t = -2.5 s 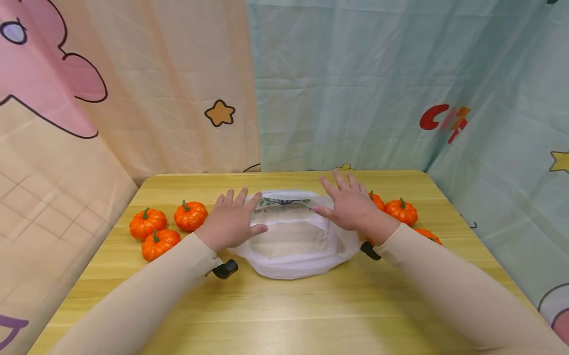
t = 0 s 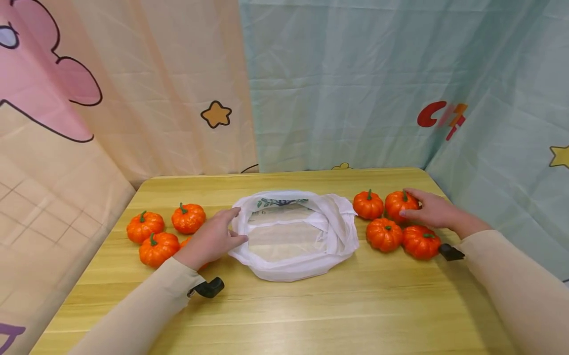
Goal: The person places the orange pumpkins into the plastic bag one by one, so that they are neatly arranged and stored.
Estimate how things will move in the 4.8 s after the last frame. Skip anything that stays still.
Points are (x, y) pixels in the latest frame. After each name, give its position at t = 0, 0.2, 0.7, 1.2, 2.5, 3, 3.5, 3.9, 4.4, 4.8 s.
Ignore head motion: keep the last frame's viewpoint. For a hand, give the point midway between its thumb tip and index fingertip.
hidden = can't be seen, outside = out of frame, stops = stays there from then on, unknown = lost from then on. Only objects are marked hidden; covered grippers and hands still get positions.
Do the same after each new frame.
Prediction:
small orange pumpkin: (400, 205) (398, 195) (355, 175) (297, 180) (261, 218) stops
right hand: (402, 201) (398, 191) (357, 172) (297, 176) (258, 215) (257, 218) (257, 218) (262, 207) (321, 170) (360, 181)

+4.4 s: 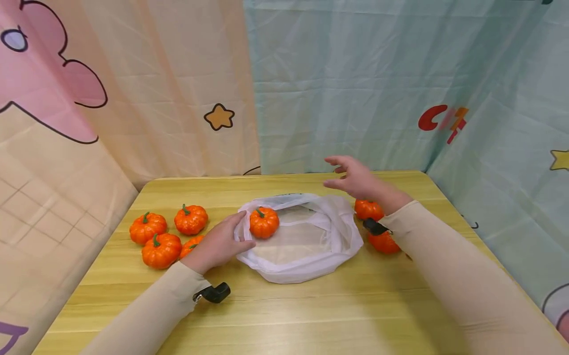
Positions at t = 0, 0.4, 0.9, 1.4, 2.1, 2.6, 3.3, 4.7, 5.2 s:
small orange pumpkin: (368, 209) (368, 209) (368, 209) (370, 207) (368, 202) (354, 178) (291, 200) (292, 218) (292, 220)
right hand: (323, 172) (362, 183) (369, 201) (371, 204) (372, 200) (357, 176) (293, 198) (293, 216) (292, 217)

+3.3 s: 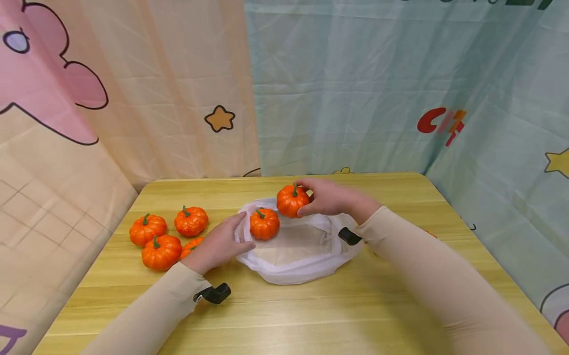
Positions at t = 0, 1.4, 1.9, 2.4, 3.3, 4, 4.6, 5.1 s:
small orange pumpkin: (293, 201) (293, 219) stops
right hand: (294, 199) (294, 218) (293, 219) (292, 219) (299, 207) (358, 198) (379, 229) (383, 237)

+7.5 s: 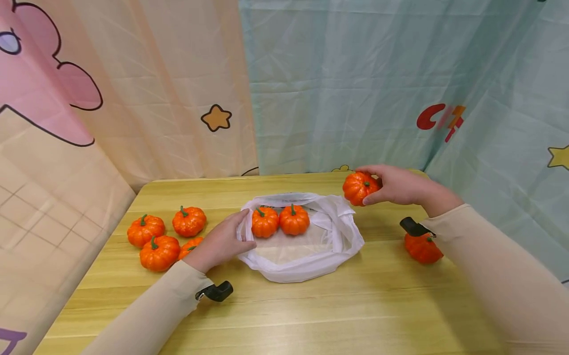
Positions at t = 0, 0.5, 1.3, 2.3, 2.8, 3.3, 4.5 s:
small orange pumpkin: (360, 188) (336, 185) (309, 197) (324, 211) (323, 216) stops
right hand: (357, 188) (333, 184) (305, 195) (320, 211) stops

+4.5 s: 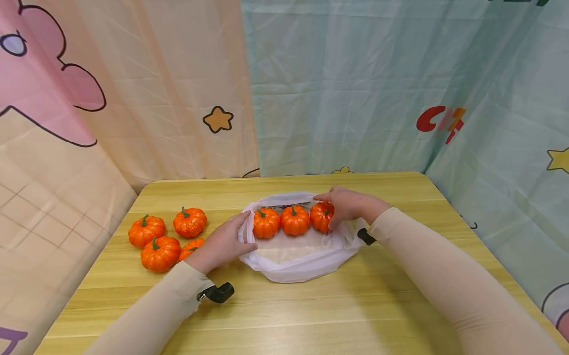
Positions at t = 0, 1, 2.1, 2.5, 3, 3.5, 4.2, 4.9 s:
small orange pumpkin: (422, 250) (422, 250) (422, 250) (425, 249) (422, 247) (422, 247) (419, 241) (407, 214)
right hand: (319, 215) (346, 191) (408, 229) (415, 238) (417, 239) (424, 245) (419, 238) (408, 211)

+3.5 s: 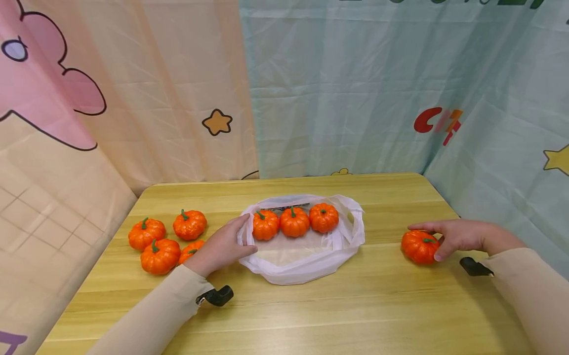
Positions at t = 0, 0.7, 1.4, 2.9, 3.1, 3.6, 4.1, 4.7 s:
small orange pumpkin: (421, 247) (417, 241) (406, 214) (317, 200) (300, 208) (275, 228) (270, 240) (270, 251)
right hand: (423, 245) (418, 239) (407, 211) (315, 198) (299, 207) (271, 227) (267, 240) (266, 249)

